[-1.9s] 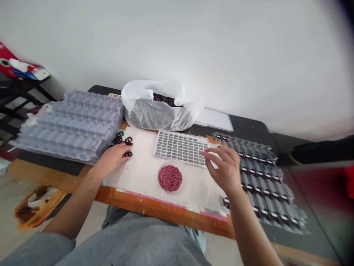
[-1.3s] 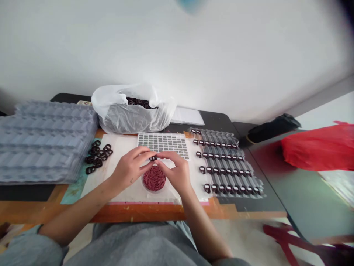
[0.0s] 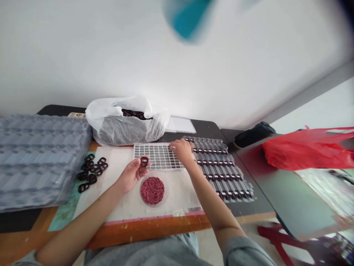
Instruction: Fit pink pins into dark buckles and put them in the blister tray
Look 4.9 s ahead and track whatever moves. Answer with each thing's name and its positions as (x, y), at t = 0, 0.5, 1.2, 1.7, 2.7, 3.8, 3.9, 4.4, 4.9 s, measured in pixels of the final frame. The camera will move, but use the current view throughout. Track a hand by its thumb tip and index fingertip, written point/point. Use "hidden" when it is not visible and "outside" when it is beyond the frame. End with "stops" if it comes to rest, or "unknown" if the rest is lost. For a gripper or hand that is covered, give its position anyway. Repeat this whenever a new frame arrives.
right hand: (172, 147)/(170, 147) (172, 144)/(170, 146) (148, 161)/(145, 161) (148, 161)/(145, 161) (151, 189)/(149, 189) (151, 162)/(151, 164) stops

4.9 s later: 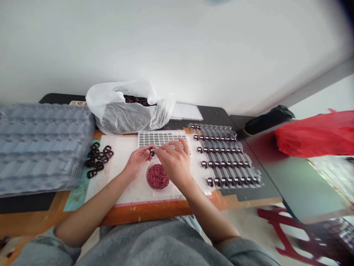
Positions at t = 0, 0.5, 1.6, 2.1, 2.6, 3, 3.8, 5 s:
dark buckle: (152, 152) (152, 152) (151, 154) (152, 152) (152, 153) (152, 152) (187, 127) (207, 126)
left hand: (150, 150)/(154, 146) (148, 151)/(154, 146) (150, 152)/(154, 147) (148, 152)/(154, 147) (149, 152)/(153, 146) (150, 152)/(153, 146) (141, 142)/(148, 142) (125, 137)/(129, 142)
right hand: (159, 150)/(156, 152) (156, 150)/(153, 152) (156, 151)/(154, 153) (163, 152)/(155, 149) (163, 155)/(154, 152) (163, 156)/(153, 150) (189, 133)/(187, 133) (209, 130)/(205, 129)

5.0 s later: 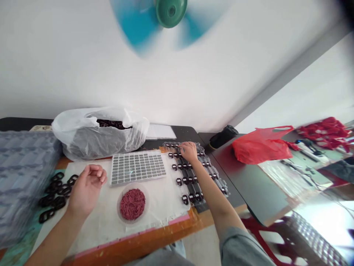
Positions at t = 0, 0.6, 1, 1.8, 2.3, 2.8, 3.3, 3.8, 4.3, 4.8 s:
dark buckle: hidden hidden (54, 206) (65, 196) (123, 188) (125, 179) (116, 174) (119, 176) stops
left hand: (91, 167)/(96, 170) (16, 198)/(31, 201) (66, 202)/(68, 193) (77, 195)/(74, 186) (122, 198)/(122, 179) (125, 183)/(129, 175) (112, 176)/(118, 167) (115, 176)/(123, 169) (117, 176)/(125, 170) (118, 175)/(124, 172)
right hand: (181, 149)/(178, 147) (177, 149)/(171, 147) (180, 148)/(175, 145) (179, 148)/(174, 144) (123, 188)/(122, 182) (122, 182)/(128, 160) (147, 155)/(145, 156) (147, 152)/(145, 154) (123, 173)/(121, 175) (124, 172)/(121, 174)

